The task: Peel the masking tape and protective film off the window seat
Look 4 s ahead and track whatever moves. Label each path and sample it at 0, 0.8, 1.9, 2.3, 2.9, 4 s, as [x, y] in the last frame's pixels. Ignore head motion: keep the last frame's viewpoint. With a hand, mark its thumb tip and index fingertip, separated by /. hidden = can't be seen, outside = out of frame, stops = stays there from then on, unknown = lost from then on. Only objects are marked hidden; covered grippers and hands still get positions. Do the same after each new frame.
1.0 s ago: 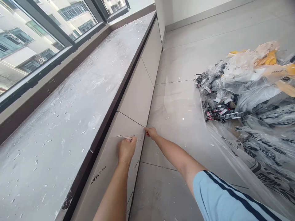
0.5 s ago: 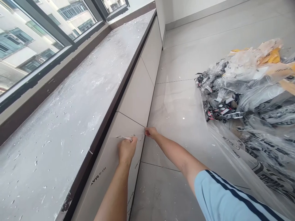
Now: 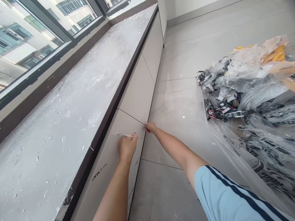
clear printed protective film sheet: [115, 167] [116, 168] [116, 168] [115, 168] [117, 168] [113, 184]
right hand: [145, 127]/[147, 126] [148, 131]/[149, 130] [145, 134]/[147, 134] [143, 131]/[145, 132] [147, 150]/[149, 148] [126, 139]/[125, 137]

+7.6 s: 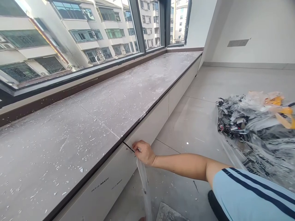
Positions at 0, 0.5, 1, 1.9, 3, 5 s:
clear printed protective film sheet: [145, 187] [144, 194] [142, 191] [155, 160] hidden hidden
right hand: [138, 151]/[135, 152] [131, 153]/[131, 151] [131, 147]/[131, 148] [155, 171]/[153, 173] unknown

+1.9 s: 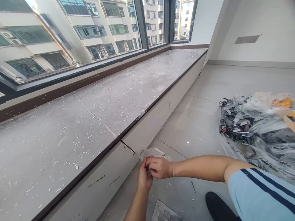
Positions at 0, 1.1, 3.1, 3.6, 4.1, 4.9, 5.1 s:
clear printed protective film sheet: [99, 189] [99, 189] [99, 189] [99, 189] [80, 208] [75, 215] [74, 216]
left hand: [148, 158]/[151, 157] [160, 176]/[159, 175] [129, 159]/[131, 157] [128, 153]/[126, 152] [127, 156]/[125, 154] [115, 171]/[115, 169] [113, 170]/[113, 167]

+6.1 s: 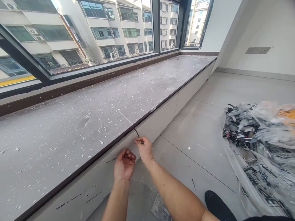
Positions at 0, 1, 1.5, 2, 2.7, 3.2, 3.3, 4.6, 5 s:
clear printed protective film sheet: [99, 181] [99, 185] [99, 181] [100, 179] [99, 184] [96, 186] [96, 186] [96, 187] [100, 185]
left hand: [127, 151]/[127, 150] [125, 150]/[129, 150] [130, 150]/[132, 158] unknown
right hand: [135, 140]/[136, 141] [132, 148]/[133, 148] [139, 150]/[133, 139] [124, 158]/[123, 160] [125, 166]/[119, 162] [112, 173]/[105, 169] [111, 176]/[104, 174] [121, 189]/[112, 192] [90, 201]/[81, 190]

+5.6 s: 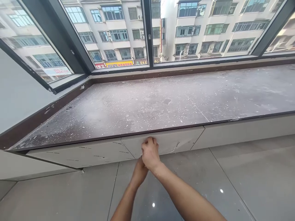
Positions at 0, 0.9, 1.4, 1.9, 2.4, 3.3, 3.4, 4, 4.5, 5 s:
clear printed protective film sheet: [160, 145] [160, 144] [159, 144] [160, 144] [161, 144] [161, 144] [161, 144] [162, 144] [161, 144] [170, 146]
left hand: [147, 159]/[147, 156] [136, 146]/[137, 149] [135, 153]/[137, 154] [131, 145]/[131, 152] [136, 161]/[137, 166] [140, 160]/[142, 164] [143, 162]/[144, 167] [139, 150]/[139, 152] [146, 141]/[146, 141] [161, 143]/[158, 146]
right hand: [144, 150]/[142, 150] [143, 146]/[140, 142] [138, 151]/[135, 144] [139, 152]/[136, 151] [140, 153]/[137, 148] [141, 156]/[138, 148] [143, 156]/[140, 150] [146, 155]/[144, 154] [148, 167]/[146, 158] [176, 146]/[173, 147]

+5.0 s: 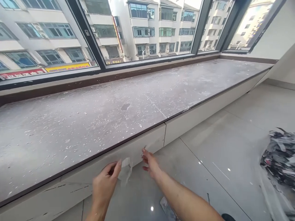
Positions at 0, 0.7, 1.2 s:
clear printed protective film sheet: [136, 158] [150, 151] [149, 159]
left hand: [121, 162]/[120, 166] [142, 143]/[140, 153] [142, 142]/[141, 151]
right hand: [144, 154]/[142, 156] [153, 160]/[151, 167] [152, 176]/[150, 183]

